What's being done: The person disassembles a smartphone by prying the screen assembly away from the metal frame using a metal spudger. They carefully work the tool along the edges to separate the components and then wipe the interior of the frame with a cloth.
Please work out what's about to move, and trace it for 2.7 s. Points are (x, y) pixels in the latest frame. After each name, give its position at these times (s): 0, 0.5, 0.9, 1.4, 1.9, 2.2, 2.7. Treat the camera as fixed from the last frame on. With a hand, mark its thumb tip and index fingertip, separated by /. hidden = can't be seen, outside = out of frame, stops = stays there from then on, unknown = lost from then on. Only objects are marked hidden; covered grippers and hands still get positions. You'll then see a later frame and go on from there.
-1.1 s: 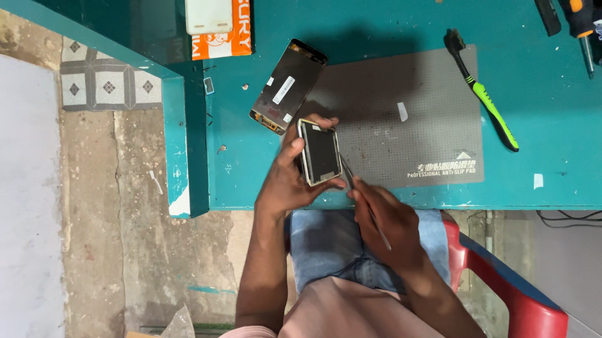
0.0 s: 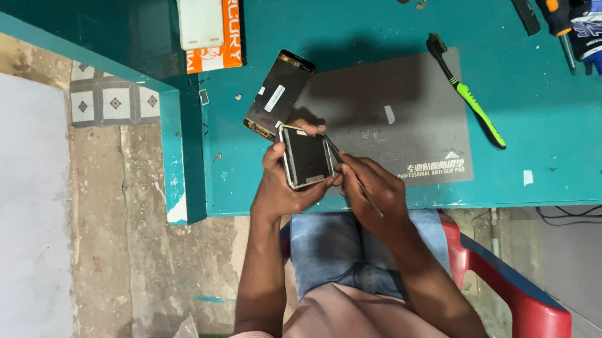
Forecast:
smartphone with silver metal frame: (308, 157) (306, 157) (304, 154) (305, 157) (303, 154) (297, 150) (316, 162)
thin metal prying tool: (355, 177) (354, 179) (355, 178) (357, 176) (383, 179) (355, 202) (355, 226)
left hand: (336, 178)/(279, 141) (333, 181)/(280, 142) (332, 181)/(278, 139) (332, 184)/(280, 140) (333, 198)/(269, 114) (327, 190)/(252, 109) (330, 213)/(296, 108)
right hand: (344, 169)/(340, 153) (343, 169)/(341, 154) (343, 171)/(337, 154) (345, 170)/(343, 151) (371, 165)/(368, 147) (344, 195)/(347, 173) (347, 226)/(350, 200)

